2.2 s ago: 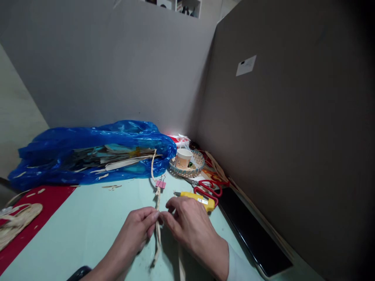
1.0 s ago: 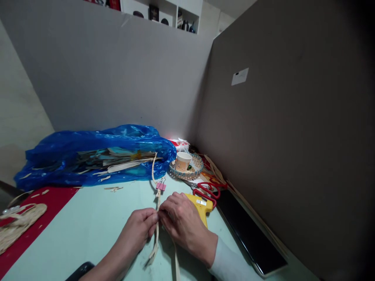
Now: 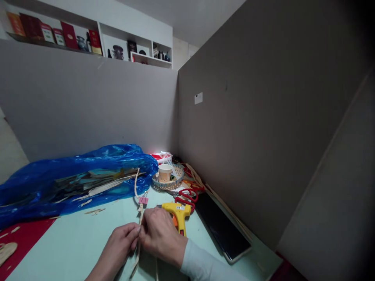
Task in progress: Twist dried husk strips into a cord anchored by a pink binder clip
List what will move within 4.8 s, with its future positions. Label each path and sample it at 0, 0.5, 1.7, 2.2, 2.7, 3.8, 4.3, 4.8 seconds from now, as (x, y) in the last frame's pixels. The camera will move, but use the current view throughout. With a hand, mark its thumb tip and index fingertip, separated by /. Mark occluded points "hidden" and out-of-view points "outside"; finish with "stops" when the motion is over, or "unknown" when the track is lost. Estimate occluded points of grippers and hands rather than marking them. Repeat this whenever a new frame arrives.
left hand: (147, 226)/(133, 244) (145, 223)/(135, 242) (141, 228)/(132, 246) (142, 228)/(134, 244) (140, 229)/(136, 244) (145, 231)/(138, 241) (146, 223)/(136, 241) (146, 225)/(135, 243)
right hand: (143, 230)/(144, 229) (145, 227)/(143, 228) (145, 228)/(144, 231) (144, 226)/(143, 231) (142, 230)/(145, 235) outside (142, 210)/(146, 203) (140, 216)/(144, 206)

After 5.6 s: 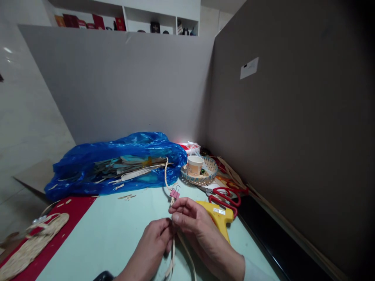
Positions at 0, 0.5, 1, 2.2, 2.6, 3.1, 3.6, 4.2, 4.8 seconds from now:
right hand: (173, 217)/(176, 207) (179, 219)/(181, 203) (176, 218)/(178, 200) (176, 217)/(183, 214) (178, 217)/(183, 214) (185, 220)/(181, 216) (185, 224)/(186, 227) (175, 235)/(181, 240) (174, 256)/(172, 251)

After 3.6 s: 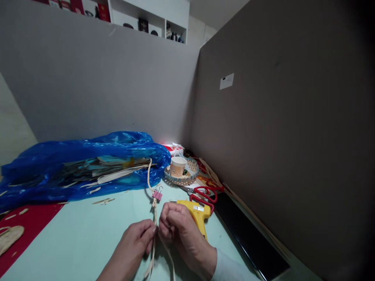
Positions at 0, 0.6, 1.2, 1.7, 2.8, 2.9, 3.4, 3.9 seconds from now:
left hand: (160, 224)/(153, 243) (157, 219)/(150, 239) (158, 223)/(159, 240) (161, 232)/(161, 234) (158, 248)/(157, 266) (153, 227)/(150, 233) (161, 228)/(156, 237) (157, 233)/(154, 249)
right hand: (166, 223)/(167, 226) (155, 235)/(161, 239) (154, 256)/(152, 252) (153, 225)/(159, 240) (153, 231)/(150, 240) (155, 231)/(154, 243) (165, 238)/(161, 250) (156, 275)/(151, 255)

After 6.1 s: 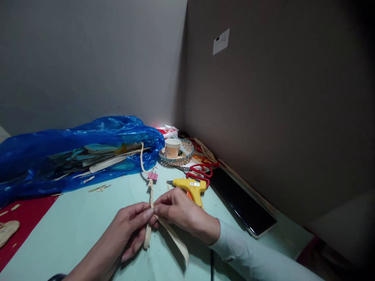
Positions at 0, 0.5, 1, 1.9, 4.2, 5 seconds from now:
left hand: (155, 205)/(155, 218) (159, 213)/(147, 232) (157, 212)/(150, 225) (154, 217)/(152, 233) unknown
right hand: (155, 209)/(150, 222) (161, 214)/(167, 223) (153, 240)/(146, 230) (154, 212)/(155, 225) (165, 207)/(168, 212) (232, 159)/(229, 161)

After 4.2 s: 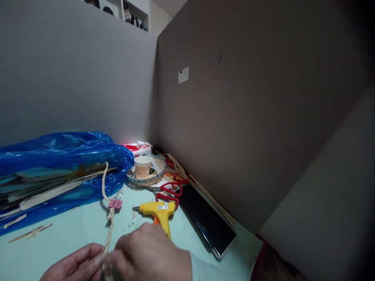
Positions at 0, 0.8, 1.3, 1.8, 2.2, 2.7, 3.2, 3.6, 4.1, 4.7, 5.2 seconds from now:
twisted husk cord: (110, 235) (107, 240) (105, 244) (107, 233) (106, 233) (104, 237) (105, 237) (102, 222) (103, 233) (101, 272) (103, 233)
bundle of long husk strips: (192, 180) (194, 177) (134, 255) (145, 251) (156, 257) (165, 261) (198, 198) (184, 193) stops
wide husk piece: hidden hidden (85, 213) (87, 251) (89, 253) (78, 270) (92, 253) (81, 255) (109, 262) (111, 258) (118, 269)
right hand: (123, 245)/(128, 250) (197, 177)/(195, 178) (120, 247)/(123, 240) (121, 252)/(117, 252) (139, 242)/(139, 244) (140, 241)/(141, 246) (183, 167)/(184, 163) (85, 259)/(88, 262) (98, 243)/(107, 250) (109, 238)/(115, 245) (115, 257)/(114, 255)

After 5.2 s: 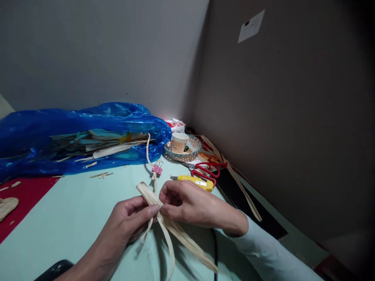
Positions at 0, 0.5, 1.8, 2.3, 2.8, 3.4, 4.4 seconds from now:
wide husk piece: (168, 220) (169, 218) (160, 210) (158, 210) (165, 223) (190, 166) (217, 158)
left hand: (164, 206)/(165, 204) (163, 208)/(165, 203) (163, 212)/(164, 199) (159, 215)/(163, 207) (162, 218)/(167, 210) (164, 210)/(158, 220) (160, 199)/(158, 191)
right hand: (166, 210)/(164, 208) (166, 206)/(166, 208) (163, 211)/(167, 213) (161, 215)/(166, 216) (157, 218)/(165, 215) (194, 158)/(187, 155) (220, 157)/(212, 158)

